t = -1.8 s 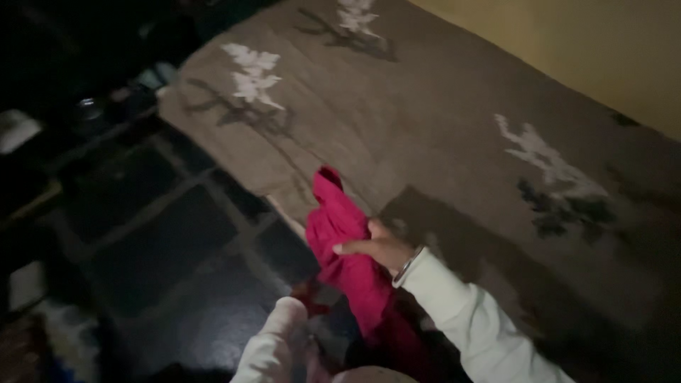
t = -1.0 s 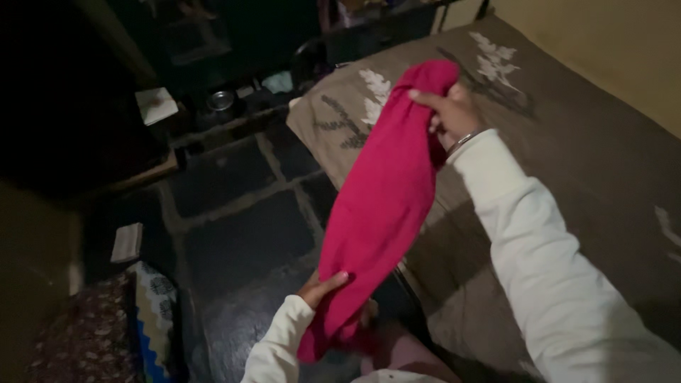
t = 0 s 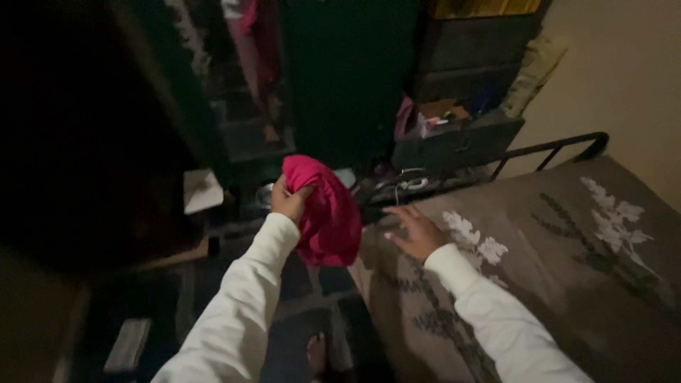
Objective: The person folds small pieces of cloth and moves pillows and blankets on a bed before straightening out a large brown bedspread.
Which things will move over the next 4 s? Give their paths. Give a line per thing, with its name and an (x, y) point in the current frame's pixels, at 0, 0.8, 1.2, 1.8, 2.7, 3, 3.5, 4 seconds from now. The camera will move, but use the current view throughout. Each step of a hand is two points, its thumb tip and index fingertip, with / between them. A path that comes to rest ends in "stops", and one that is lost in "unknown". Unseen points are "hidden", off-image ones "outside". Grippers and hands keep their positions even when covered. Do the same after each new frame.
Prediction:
pink cloth: (325, 211) (448, 84) (474, 57) outside outside hidden hidden hidden
left hand: (310, 188)/(302, 172) (419, 112)/(441, 81) (411, 44)/(431, 8) (419, 22)/outside (460, 170)/(482, 141) (526, 285)/(555, 271) outside outside
right hand: (388, 237)/(387, 210) (437, 118)/(449, 96) (457, 43)/(469, 16) (488, 6)/outside (508, 237)/(513, 226) outside outside unknown

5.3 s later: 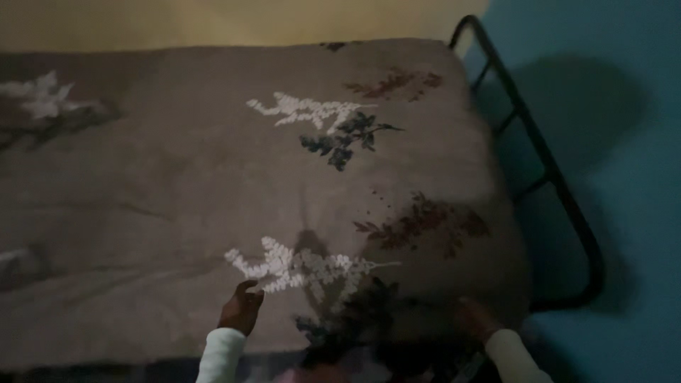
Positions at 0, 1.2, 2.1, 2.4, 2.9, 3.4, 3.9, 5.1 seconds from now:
brown bedspread with leaf print: (234, 191) (234, 191) (234, 191) (234, 191) (234, 191) (234, 191) (213, 263) (179, 335)
left hand: (260, 293)/(252, 284) (258, 350)/(244, 344) (361, 317)/(353, 308) (366, 316)/(349, 301) (360, 330)/(351, 310) (369, 355)/(367, 332) outside/(405, 327) outside/(191, 373)
right hand: (459, 292)/(461, 297) (476, 276)/(478, 276) (505, 284)/(507, 287) (518, 282)/(518, 286) (527, 271)/(523, 274) (509, 272)/(505, 277) (443, 287)/(447, 289) outside

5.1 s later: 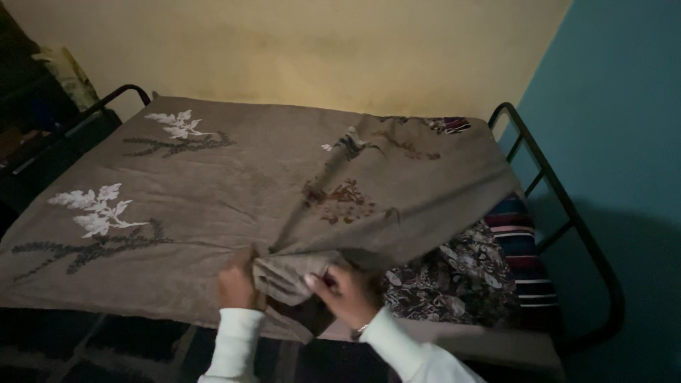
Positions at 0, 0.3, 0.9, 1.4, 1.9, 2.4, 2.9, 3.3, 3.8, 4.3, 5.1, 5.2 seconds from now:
brown bedspread with leaf print: (261, 207) (265, 210) (254, 215) (254, 214) (260, 219) (265, 201) (285, 180) (283, 181) (280, 170) (272, 158) (273, 159) (277, 165)
left hand: (254, 273)/(252, 248) (236, 275)/(225, 254) (149, 295)/(143, 290) (138, 317)/(119, 294) (257, 260)/(250, 248) (284, 226)/(274, 196) (257, 221)/(259, 214) (234, 213)/(230, 214) (263, 189)/(259, 190) (218, 215)/(204, 201) (252, 196)/(250, 191) (273, 207)/(271, 201)
right hand: (308, 280)/(313, 274) (347, 281)/(366, 227) (305, 257)/(304, 253) (270, 266)/(274, 269) (256, 300)/(236, 239) (308, 197)/(293, 184) (500, 111)/(501, 99) (469, 160)/(470, 142) (277, 211)/(269, 199) (273, 182)/(271, 182) (200, 184)/(195, 177) (200, 202)/(199, 197)

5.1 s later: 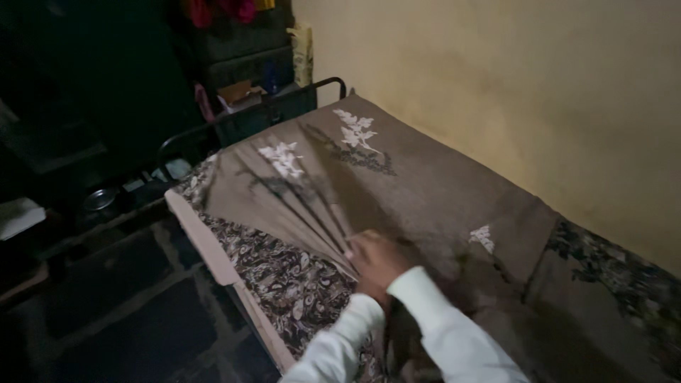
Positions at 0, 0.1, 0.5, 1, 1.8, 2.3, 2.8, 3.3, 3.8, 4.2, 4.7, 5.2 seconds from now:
brown bedspread with leaf print: (436, 229) (436, 237) (435, 239) (449, 257) (492, 281) (487, 299) (472, 298) (447, 280) (425, 267) (405, 258) (441, 234) (441, 238)
left hand: (394, 277)/(394, 268) (409, 305)/(410, 295) (419, 342)/(420, 322) (381, 327)/(383, 311) (440, 296)/(459, 269) (442, 302)/(455, 281) (405, 310)/(417, 297) (360, 287)/(352, 275) (245, 236)/(239, 231) (240, 196)/(237, 193) (281, 139)/(278, 139) (156, 111)/(155, 115)
right hand: (353, 256)/(352, 241) (342, 267)/(344, 255) (369, 284)/(373, 283) (425, 286)/(430, 291) (471, 343)/(467, 337) outside (507, 316)/(508, 312) (448, 327)/(454, 321) (386, 286)/(384, 282) (423, 221)/(418, 216) (647, 196)/(668, 183) outside

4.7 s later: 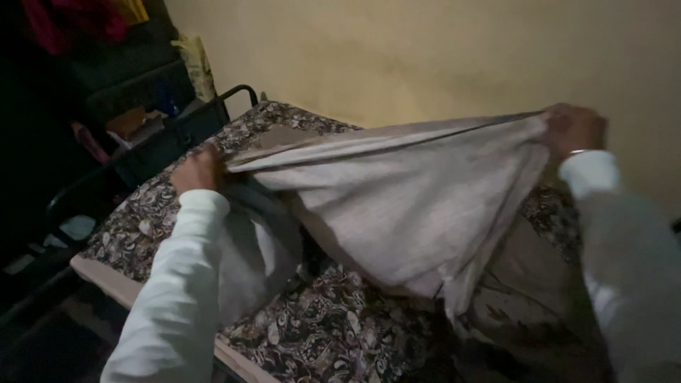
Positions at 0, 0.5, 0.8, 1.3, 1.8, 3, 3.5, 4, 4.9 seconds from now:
brown bedspread with leaf print: (394, 207) (395, 211) (376, 239) (384, 242) (381, 195) (390, 227) (390, 247) (415, 269) (431, 291)
left hand: (213, 158)/(210, 158) (51, 161)/(51, 166) (150, 239)/(115, 230) (192, 226)/(183, 210) (222, 195)/(215, 188) (305, 288)/(299, 284) (320, 294)/(316, 288) (317, 334)/(320, 321) outside
right hand: (538, 131)/(549, 116) (597, 159)/(602, 150) (506, 215)/(503, 213) (404, 348)/(397, 343) (464, 133)/(489, 108) (351, 269)/(354, 259) (359, 308)/(357, 283) outside outside

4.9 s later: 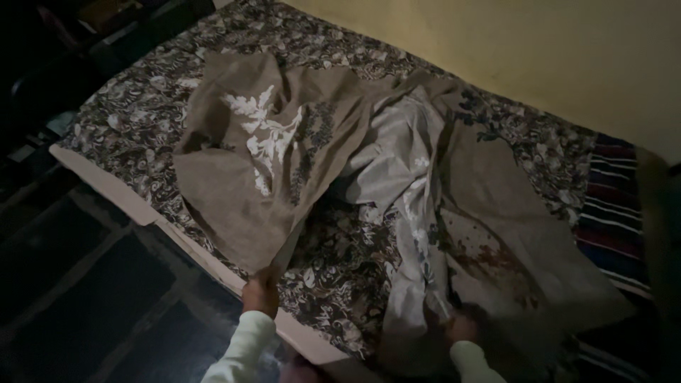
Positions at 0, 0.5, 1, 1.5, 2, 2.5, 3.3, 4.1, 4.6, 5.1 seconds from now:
brown bedspread with leaf print: (388, 176) (392, 169) (371, 137) (375, 120) (389, 150) (378, 158) (366, 160) (372, 124) (345, 144) (309, 153)
left hand: (272, 275)/(274, 266) (292, 257)/(291, 250) (312, 217)/(307, 200) (321, 205)/(311, 201) (258, 217)/(255, 213) (243, 263)/(242, 255) (255, 248)/(250, 240) (310, 210)/(301, 196) (249, 228)/(245, 223) (84, 277)/(82, 269)
right hand: (450, 310)/(451, 305) (452, 252)/(453, 238) (339, 169)/(332, 160) (324, 149)/(318, 139) (434, 164)/(436, 151) (355, 265)/(353, 256) (338, 224)/(331, 221) (348, 145)/(342, 142) (317, 191)/(317, 180) (210, 235)/(197, 215)

